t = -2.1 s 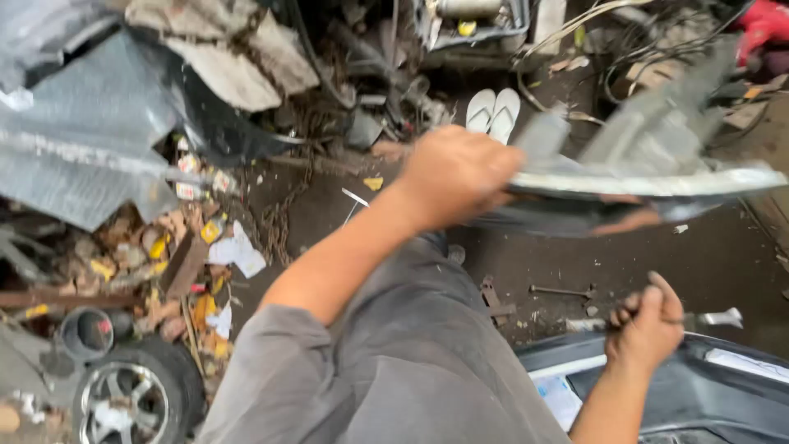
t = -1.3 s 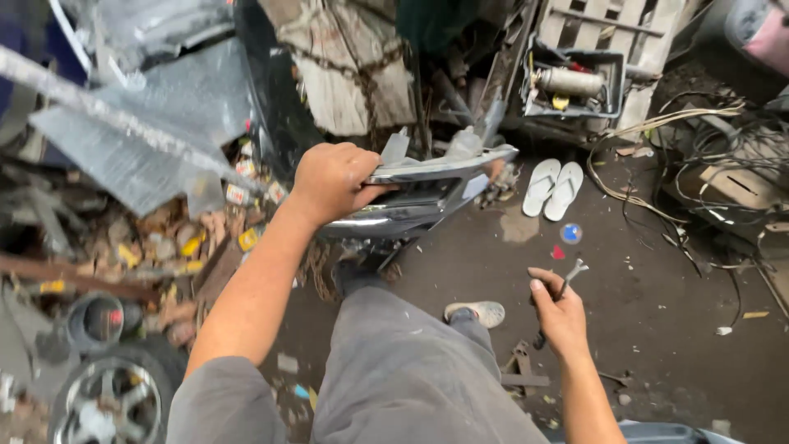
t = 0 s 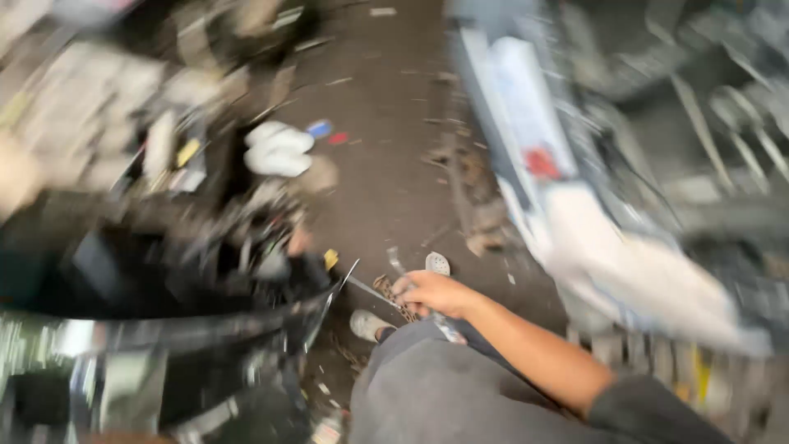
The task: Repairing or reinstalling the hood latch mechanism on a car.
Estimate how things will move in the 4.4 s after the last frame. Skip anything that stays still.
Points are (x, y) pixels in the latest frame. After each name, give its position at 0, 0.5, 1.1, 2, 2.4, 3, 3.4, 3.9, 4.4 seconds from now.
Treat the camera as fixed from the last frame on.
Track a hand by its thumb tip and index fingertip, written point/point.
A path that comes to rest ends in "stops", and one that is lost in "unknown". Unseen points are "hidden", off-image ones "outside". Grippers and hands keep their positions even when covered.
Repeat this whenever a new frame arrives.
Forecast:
clip remover tool with clear handle: (425, 302) (481, 234) (419, 92) (528, 58) (547, 70) outside outside outside outside
left hand: (209, 351)/(180, 340) (423, 232)/(415, 211) (400, 53)/(398, 19) outside outside outside outside outside outside
right hand: (405, 296)/(396, 292) (482, 184)/(451, 188) (427, 52)/(414, 44) (546, 24)/(555, 6) (563, 39)/(555, 28) outside outside outside outside

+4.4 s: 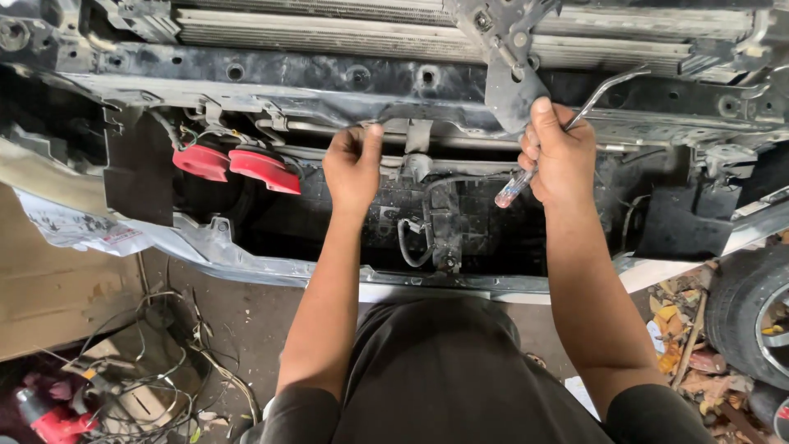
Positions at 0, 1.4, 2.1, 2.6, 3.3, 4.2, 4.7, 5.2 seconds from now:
clip remover tool with clear handle: (555, 139) (518, 229) (502, 244) (507, 244) (505, 248) (486, 225) stops
gray metal hood latch with cable: (508, 43) (529, 25) stops
handful of small bolts and clips: hidden (511, 209) (508, 220) (509, 227) (509, 232) (490, 207) stops
left hand: (370, 123)/(375, 150) (367, 125)/(384, 131) (369, 119)/(391, 131) (367, 115)/(394, 130) (355, 127)/(386, 140) (385, 124)/(396, 138) (384, 174)/(397, 173) (385, 150)/(399, 166)
right hand: (547, 99)/(540, 123) (552, 183)/(499, 178) (542, 194)/(520, 220) (535, 205)/(487, 196) (524, 209)/(495, 204) (507, 175)/(479, 173) (475, 208)/(450, 212) (492, 178)/(467, 184)

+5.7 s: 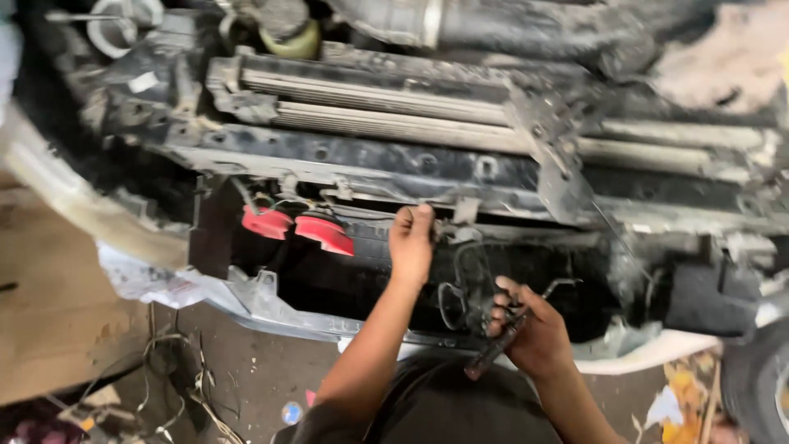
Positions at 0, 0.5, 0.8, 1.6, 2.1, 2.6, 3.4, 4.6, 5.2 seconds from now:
clip remover tool with clear handle: (515, 327) (505, 329) (501, 330) (514, 338) (563, 393) outside hidden hidden (531, 326)
handful of small bolts and clips: hidden hidden hidden (514, 321) (565, 380) outside hidden hidden (478, 323)
left hand: (421, 206)/(431, 220) (424, 189)/(430, 198) (429, 184)/(434, 195) (487, 286)/(482, 287) (567, 374)/(566, 361) outside/(640, 431) (540, 371)/(556, 370) (510, 312)/(512, 317) (464, 311)/(474, 313)
right hand: (530, 288)/(504, 281) (526, 296)/(501, 283) (521, 297)/(500, 284) (531, 305)/(508, 292) (567, 357)/(557, 354) (641, 424)/(624, 416) (593, 402)/(580, 395) (537, 317)/(529, 310) (514, 338)/(506, 333)

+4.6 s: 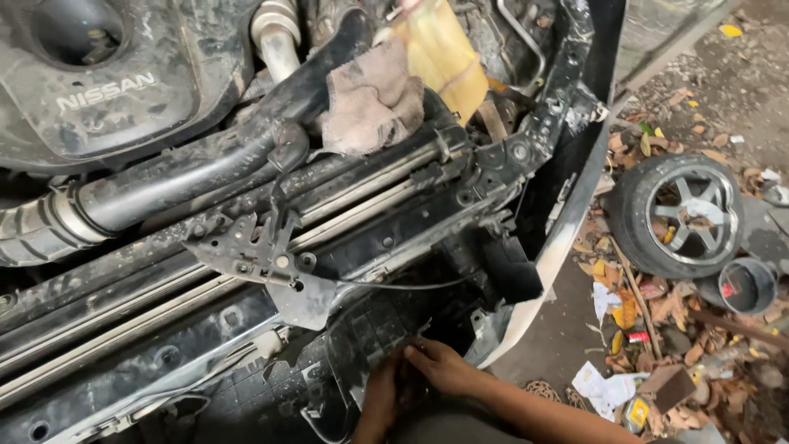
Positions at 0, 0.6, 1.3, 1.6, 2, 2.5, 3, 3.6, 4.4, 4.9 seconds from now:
clip remover tool with clear handle: hidden (410, 364) (355, 405) (323, 432) (249, 427) outside outside outside outside (123, 380)
handful of small bolts and clips: hidden (362, 407) outside outside hidden hidden hidden hidden hidden hidden
left hand: (395, 358)/(404, 356) (343, 407)/(353, 399) outside/(324, 432) outside outside outside outside outside unknown
right hand: (406, 354)/(402, 347) (404, 388)/(397, 388) (355, 439)/(351, 430) outside outside/(245, 435) outside outside outside unknown

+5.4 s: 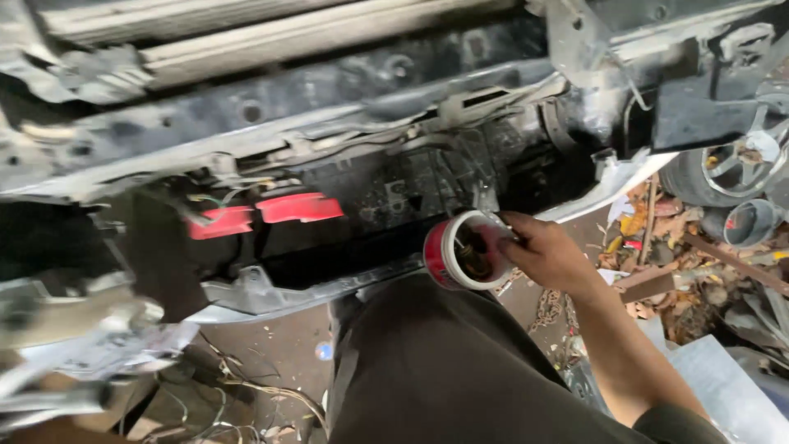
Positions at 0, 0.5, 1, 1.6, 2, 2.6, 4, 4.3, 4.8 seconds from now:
clip remover tool with clear handle: (499, 222) (556, 168) (548, 192) (536, 224) (543, 231) (553, 240) (523, 285) (532, 286) (552, 250)
red and white plastic cup of hardware: (469, 252) (550, 186) (489, 184) (483, 173) stops
bunch of steel wrenches: hidden (389, 329) (488, 298) (545, 263) (556, 253) (569, 248) (528, 318) (537, 315) (557, 266)
right hand: (510, 242)/(505, 213) (559, 187)/(568, 167) (503, 183)/(506, 172) (548, 251)/(529, 237) (534, 276)/(513, 243) (548, 267)/(541, 253) (505, 301)/(497, 283) (515, 297)/(504, 279) (535, 263)/(530, 255)

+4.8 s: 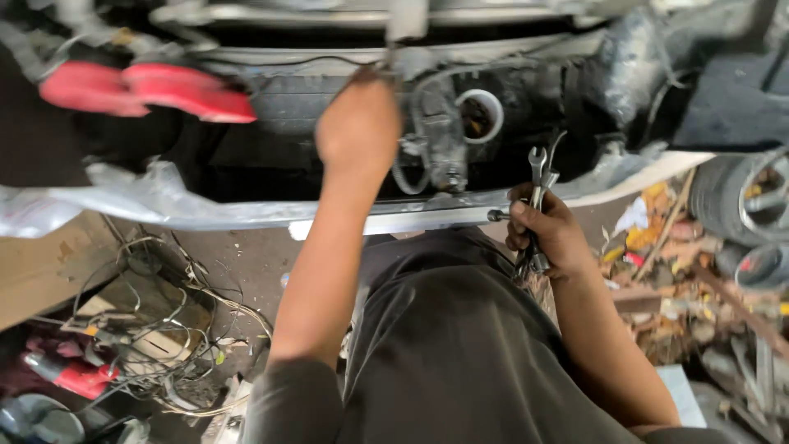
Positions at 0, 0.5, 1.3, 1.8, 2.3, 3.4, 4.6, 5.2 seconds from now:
clip remover tool with clear handle: (542, 197) (581, 223) (589, 200) (582, 190) (526, 233) (492, 236) (487, 229) (458, 222)
red and white plastic cup of hardware: (477, 117) (454, 141) (526, 146) (508, 163) (482, 150) (469, 140) (451, 142) (412, 137)
bunch of steel wrenches: (535, 207) (576, 228) (580, 207) (563, 213) (540, 228) (523, 208) (512, 196) (471, 201)
handful of small bolts and clips: hidden hidden hidden hidden (307, 187) (312, 164) (316, 186) (420, 187)
left hand: (391, 93)/(383, 100) (458, 152)/(467, 165) (501, 163)/(490, 147) (431, 220)/(420, 133) (265, 124)/(338, 140) (263, 130)/(334, 113) (301, 161)/(341, 163) (440, 212)/(417, 173)
right hand: (518, 209)/(517, 202) (555, 231)/(558, 233) (569, 194)/(563, 179) (553, 231)/(514, 195) (530, 226)/(504, 176) (510, 205)/(497, 169) (492, 201)/(482, 178) (452, 195)/(446, 172)

